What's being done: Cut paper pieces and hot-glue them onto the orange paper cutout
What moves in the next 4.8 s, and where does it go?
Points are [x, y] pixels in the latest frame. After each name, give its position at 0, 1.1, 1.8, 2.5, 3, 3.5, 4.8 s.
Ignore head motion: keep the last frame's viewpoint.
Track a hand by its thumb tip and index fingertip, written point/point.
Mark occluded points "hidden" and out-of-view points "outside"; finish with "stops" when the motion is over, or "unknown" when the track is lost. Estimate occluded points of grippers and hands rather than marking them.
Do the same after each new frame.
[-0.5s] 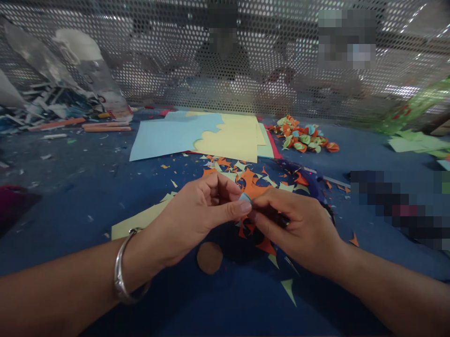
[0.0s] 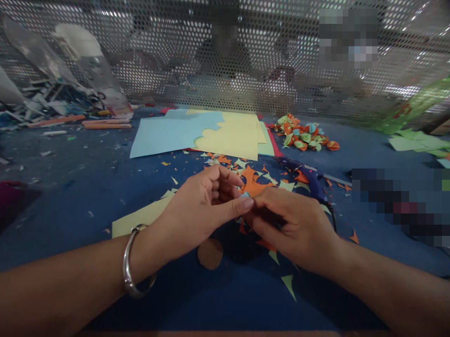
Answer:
small folded blue and orange paper piece: [245, 197] [245, 196] [245, 196] [247, 196] [246, 196] [247, 195] [252, 204]
left hand: [256, 207]/[241, 186] [257, 205]/[241, 185] [262, 207]/[248, 189] [261, 209]/[255, 203] [262, 209]/[254, 205] [260, 210]/[254, 207] [262, 226]/[262, 202]
right hand: [253, 214]/[252, 224] [252, 212]/[253, 226] [252, 214]/[253, 219] [256, 212]/[255, 219] [253, 214]/[253, 218] [253, 212]/[253, 214] [261, 205]/[259, 214]

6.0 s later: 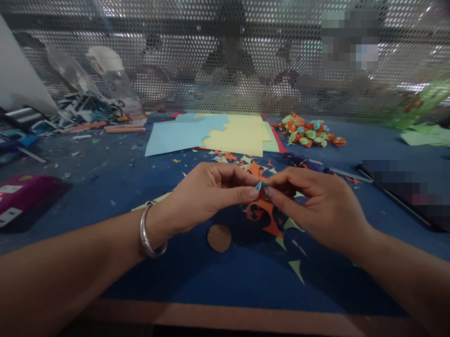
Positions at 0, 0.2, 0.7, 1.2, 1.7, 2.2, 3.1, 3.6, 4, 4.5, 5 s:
small folded blue and orange paper piece: [262, 188] [259, 190] [257, 194] [257, 194] [241, 212] [238, 225] stops
brown cardboard disc: [219, 238] [219, 238] [219, 238] [219, 238] [219, 238] [220, 244] [251, 197] [256, 192] [253, 195] [254, 192] [260, 180]
left hand: [265, 197]/[262, 187] [259, 191]/[260, 189] [254, 195]/[255, 193] [249, 192]/[249, 191] [232, 205]/[235, 207] [231, 236]/[230, 227] [257, 194]/[249, 187] [253, 191]/[251, 188] [245, 197]/[249, 193] [239, 187]/[248, 191] [254, 175]/[253, 180]
right hand: [269, 189]/[266, 197] [268, 190]/[265, 198] [267, 196]/[260, 199] [265, 198]/[259, 200] [262, 207]/[257, 210] [268, 208]/[259, 209] [263, 197]/[263, 198] [267, 194]/[268, 197] [263, 199]/[261, 205] [263, 196]/[264, 203] [270, 180]/[268, 192]

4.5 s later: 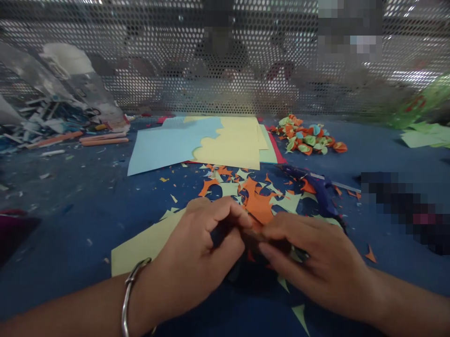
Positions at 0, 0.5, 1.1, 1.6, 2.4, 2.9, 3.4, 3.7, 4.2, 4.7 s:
small folded blue and orange paper piece: [235, 269] [235, 269] [234, 269] [240, 237] [253, 240] [242, 252] [233, 251] [233, 251] [233, 251] hidden
brown cardboard disc: [252, 239] [259, 223] [256, 261] [255, 273] [252, 279] stops
brown cardboard disc: hidden hidden hidden hidden hidden [198, 211] [202, 212] [210, 208] hidden hidden
small yellow paper sheet: [144, 246] [144, 246] [144, 246] [144, 246] [144, 246] [144, 246] [155, 268] [155, 265] [177, 275] [208, 273]
small scissors: hidden hidden hidden hidden hidden hidden hidden [275, 227] [279, 221] [281, 200]
left hand: [235, 228]/[245, 234] [252, 217]/[251, 216] [225, 255]/[235, 257] [231, 227]/[230, 229] [239, 233]/[236, 238] [196, 226]/[187, 207] [198, 232]/[181, 219] [190, 240]/[170, 230] [201, 261]/[199, 253] [242, 247]/[237, 234]
right hand: [263, 243]/[265, 253] [270, 220]/[269, 234] [262, 249]/[268, 267] [259, 254]/[265, 271] [266, 241]/[265, 252] [260, 247]/[256, 254] [274, 226]/[281, 231] [278, 235]/[293, 238] [279, 228]/[289, 235] [283, 205]/[282, 209]

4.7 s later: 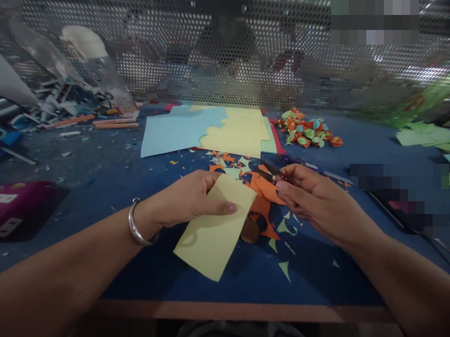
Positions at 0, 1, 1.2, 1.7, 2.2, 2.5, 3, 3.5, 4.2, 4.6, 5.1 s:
small yellow paper sheet: [216, 227] [218, 217] [218, 218] [218, 219] [220, 222] [220, 221] [221, 227] [220, 230] [222, 234] [222, 237] [222, 241]
small scissors: [276, 179] [269, 188] [269, 189] [269, 191] [269, 192] [268, 192] [266, 194] [266, 195] stops
left hand: [243, 211]/[238, 205] [244, 192]/[238, 204] [244, 193]/[238, 207] [244, 194]/[240, 206] [245, 197]/[240, 210] [245, 200]/[240, 212] [247, 203]/[244, 214] [247, 206]/[244, 215] [249, 209]/[246, 221] [254, 211]/[248, 222] [257, 214]/[251, 223]
right hand: [277, 182]/[277, 187] [269, 194]/[271, 205] [269, 195]/[271, 207] [270, 195]/[273, 210] [269, 195]/[275, 211] [269, 196]/[274, 211] [269, 197]/[272, 212] [269, 198]/[271, 212] [267, 200]/[273, 215] stops

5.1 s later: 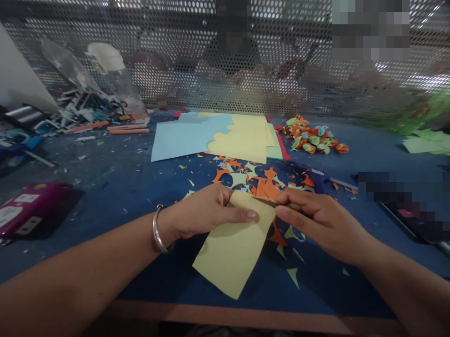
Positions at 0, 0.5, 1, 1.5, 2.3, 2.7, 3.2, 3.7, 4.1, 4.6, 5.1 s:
small yellow paper sheet: [234, 244] [234, 248] [234, 251] [235, 255] [239, 255] [239, 257] [242, 262] [243, 269] [243, 273] [240, 273] [237, 274]
small scissors: [272, 203] [271, 204] [270, 205] [270, 206] [271, 206] [271, 207] [271, 209] [269, 212] stops
left hand: [267, 218]/[260, 228] [269, 220]/[263, 230] [268, 223]/[261, 230] [267, 225]/[260, 230] [267, 214]/[261, 231] [265, 215]/[261, 233] [266, 218]/[260, 237] [267, 222]/[263, 238] [268, 225]/[261, 243] [269, 232]/[256, 246] [267, 224]/[261, 240]
right hand: [275, 207]/[278, 221] [274, 209]/[279, 222] [273, 208]/[279, 223] [272, 209]/[278, 223] [274, 210]/[279, 223] [273, 210]/[279, 224] [272, 213]/[279, 227] [271, 216]/[278, 229] [270, 219]/[278, 231] [270, 218]/[275, 230] [274, 216]/[279, 229]

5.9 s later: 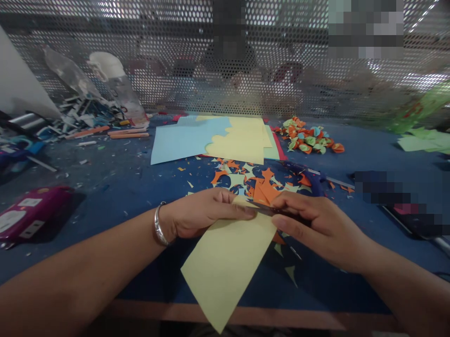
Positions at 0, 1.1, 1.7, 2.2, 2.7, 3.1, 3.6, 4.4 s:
small yellow paper sheet: [229, 262] [238, 269] [236, 272] [231, 263] [187, 204] [192, 189] stops
small scissors: [268, 210] [266, 216] [265, 217] [269, 207] [278, 196] [275, 199] [275, 201] [276, 203]
left hand: [261, 215]/[256, 227] [267, 232]/[248, 243] [268, 233]/[244, 241] [263, 226]/[252, 239] [214, 176]/[210, 169] [250, 204]/[243, 211] [253, 219]/[250, 218] [257, 218]/[249, 217]
right hand: [271, 214]/[274, 225] [266, 219]/[272, 231] [266, 219]/[271, 232] [269, 208]/[276, 224] [273, 199]/[280, 201] [276, 204]/[280, 202] [275, 206]/[283, 205] [277, 209]/[282, 205]

